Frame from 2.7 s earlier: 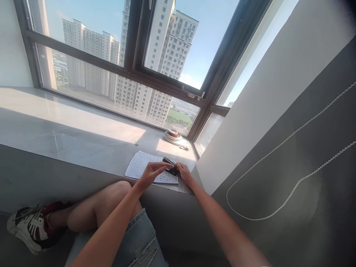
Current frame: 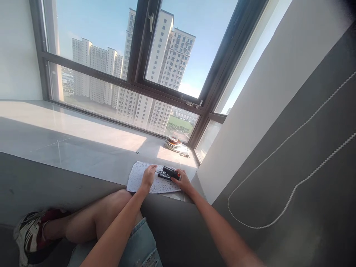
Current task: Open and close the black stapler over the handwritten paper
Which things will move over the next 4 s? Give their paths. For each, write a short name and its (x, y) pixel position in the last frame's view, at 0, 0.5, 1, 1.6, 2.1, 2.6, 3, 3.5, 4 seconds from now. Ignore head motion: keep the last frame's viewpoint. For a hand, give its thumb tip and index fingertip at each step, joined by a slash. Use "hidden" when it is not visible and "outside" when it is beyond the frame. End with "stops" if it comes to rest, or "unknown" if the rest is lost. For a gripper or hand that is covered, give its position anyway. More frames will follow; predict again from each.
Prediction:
small staple strip: hidden hidden hidden (157, 167) (169, 168) (178, 168) (184, 169) stops
left hand: (156, 167)/(158, 166) (155, 166)/(157, 166) (157, 170)/(159, 167) (158, 165)/(156, 164) (168, 177)/(166, 178) (168, 175)/(165, 177) (165, 172)/(161, 176) (151, 156)/(152, 160) (140, 156)/(140, 152)
right hand: (172, 177)/(173, 174) (173, 181)/(171, 176) (177, 180)/(169, 171) (169, 180)/(170, 177) (171, 179)/(169, 173) (174, 176)/(173, 174) (184, 168)/(184, 167) (187, 177)/(188, 176) (188, 176)/(187, 177)

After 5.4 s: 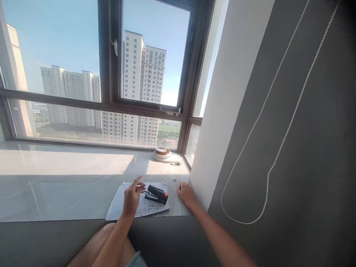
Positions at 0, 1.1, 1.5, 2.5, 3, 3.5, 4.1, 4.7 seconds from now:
small staple strip: (142, 185) (147, 191) hidden hidden hidden hidden hidden hidden
left hand: (145, 184)/(144, 180) (146, 193)/(150, 192) (145, 190)/(149, 189) (148, 198)/(147, 201) (146, 201)/(148, 202) (146, 183)/(147, 184) (144, 187)/(145, 186) (146, 191)/(149, 191)
right hand: (180, 187)/(179, 190) (161, 197)/(159, 190) stops

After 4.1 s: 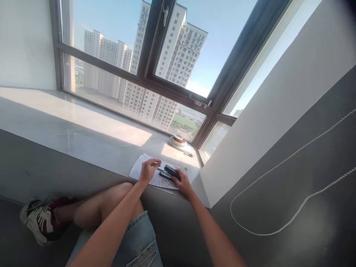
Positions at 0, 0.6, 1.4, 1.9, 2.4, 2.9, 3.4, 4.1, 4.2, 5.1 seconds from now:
black stapler: (170, 173) (169, 173) (174, 174) (174, 173) (176, 173) (177, 174) (182, 171) (171, 173) (171, 174) (167, 176)
handwritten paper sheets: (155, 174) (155, 174) (155, 174) (155, 174) (155, 174) (155, 174) (148, 169) (150, 172) stops
left hand: (161, 163)/(161, 162) (161, 167)/(163, 167) (160, 172)/(163, 167) (158, 171)/(161, 172) (161, 173)/(161, 169) (164, 173)/(163, 170) (152, 171)/(154, 168) (157, 174)/(159, 172) (157, 174)/(159, 172) (153, 173)/(156, 172)
right hand: (173, 177)/(173, 172) (173, 177)/(173, 172) (174, 177)/(173, 172) (174, 177)/(173, 171) (173, 176)/(173, 171) (172, 176)/(172, 172) (183, 173)/(184, 168) (176, 177)/(173, 166) (176, 177)/(173, 167) (170, 177)/(167, 169)

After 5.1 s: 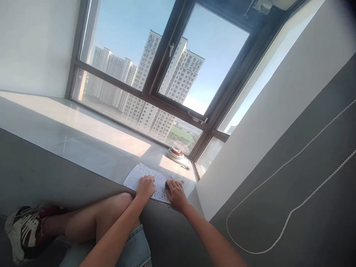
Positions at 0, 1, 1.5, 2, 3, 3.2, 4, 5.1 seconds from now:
black stapler: (168, 186) (174, 181) (182, 185) (182, 185) (182, 185) (182, 185) (165, 175) (166, 180)
handwritten paper sheets: (150, 182) (160, 188) (145, 182) stops
left hand: (152, 184)/(155, 183) (151, 176)/(153, 177) (151, 177)/(152, 180) (151, 184)/(151, 187) (125, 178)/(129, 178) (129, 178)/(132, 179) (150, 177)/(152, 173) (152, 170)/(155, 173)
right hand: (168, 189)/(166, 181) (169, 185)/(170, 181) (186, 180)/(184, 180) unknown

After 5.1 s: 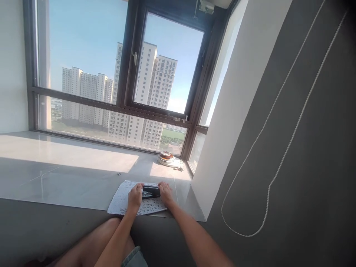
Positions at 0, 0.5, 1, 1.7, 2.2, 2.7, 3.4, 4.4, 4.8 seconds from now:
small staple strip: hidden hidden hidden hidden (139, 189) hidden hidden (164, 181) (176, 184)
left hand: (140, 184)/(144, 186) (133, 184)/(137, 184) unknown
right hand: (161, 186)/(157, 188) (158, 186)/(155, 186) (152, 197)/(153, 190) (161, 194)/(150, 187) (162, 190)/(157, 183) (157, 191)/(157, 185) (154, 192)/(154, 186) (168, 182)/(166, 183) (180, 185)/(177, 186)

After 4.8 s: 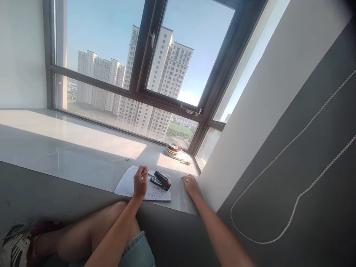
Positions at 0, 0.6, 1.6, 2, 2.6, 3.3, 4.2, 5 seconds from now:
small staple strip: (127, 159) hidden (153, 165) (149, 172) hidden hidden hidden hidden
left hand: (146, 168)/(148, 172) (131, 165)/(133, 164) (152, 166)/(155, 167) (150, 171)/(152, 169) (154, 178)/(156, 177) (153, 174)/(156, 174) (155, 174)/(159, 173) (151, 173)/(153, 171)
right hand: (186, 179)/(183, 179) (185, 179)/(181, 180) (162, 190)/(164, 177) (166, 187)/(166, 181) stops

